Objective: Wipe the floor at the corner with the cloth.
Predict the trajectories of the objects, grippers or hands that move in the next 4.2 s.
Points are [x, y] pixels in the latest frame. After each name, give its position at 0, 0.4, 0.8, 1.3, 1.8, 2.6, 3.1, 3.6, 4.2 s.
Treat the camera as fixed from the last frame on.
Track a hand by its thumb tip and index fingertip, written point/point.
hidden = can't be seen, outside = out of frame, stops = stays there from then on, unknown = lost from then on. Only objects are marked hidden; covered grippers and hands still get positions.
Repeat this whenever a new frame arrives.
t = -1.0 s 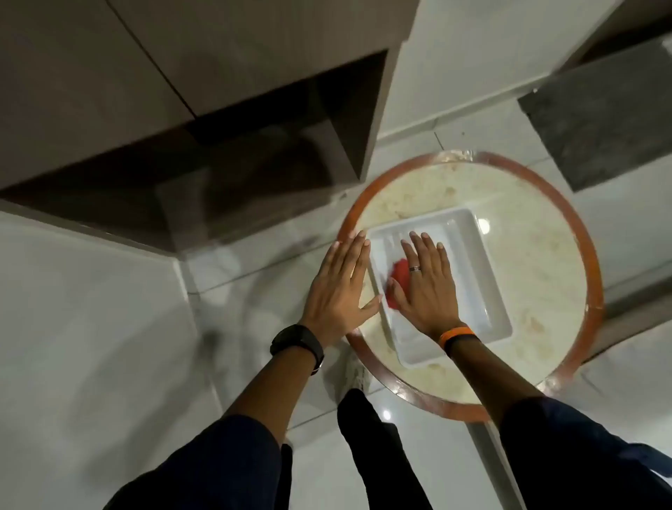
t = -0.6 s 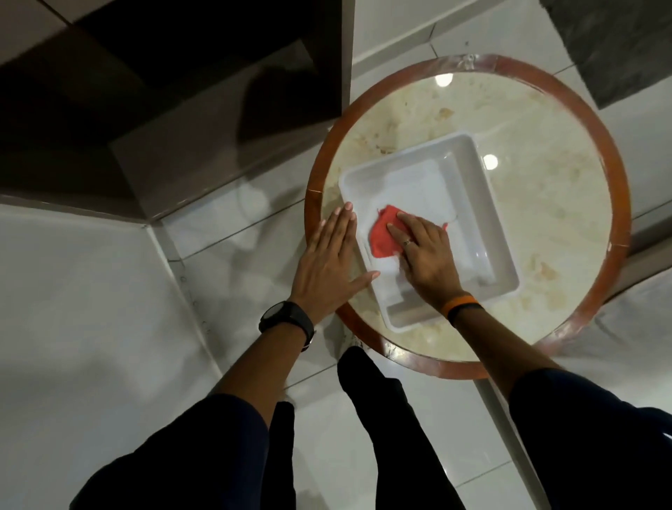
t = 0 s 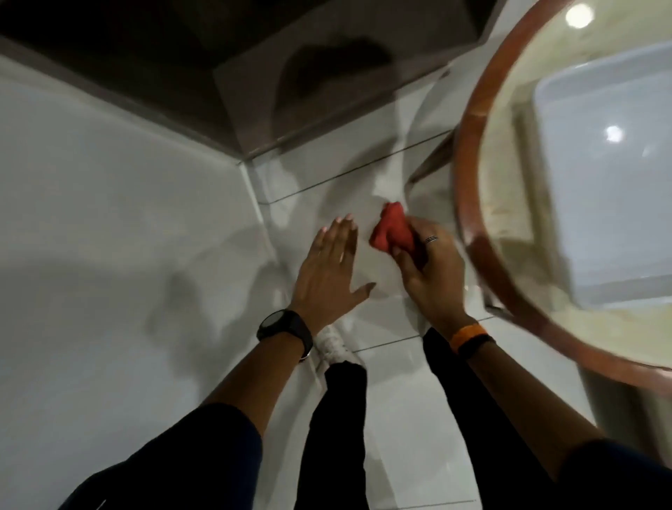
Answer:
red cloth: [393, 230] [303, 279] [269, 225] [264, 219] [269, 234] [277, 253] [280, 264] [283, 270] [310, 284]
left hand: [376, 281]/[347, 226] [279, 296]/[263, 257] [268, 257]/[257, 222] [266, 256]/[255, 221] [268, 262]/[258, 228] [267, 272]/[259, 238] [269, 275]/[263, 243] [270, 279]/[265, 246] [283, 286]/[274, 248]
right hand: [398, 250]/[407, 220] [305, 286]/[308, 275] [272, 228]/[278, 219] [270, 219]/[268, 223] [273, 233]/[272, 239] [279, 257]/[282, 244] [281, 270]/[288, 258] [282, 275]/[290, 263] [317, 285]/[315, 277]

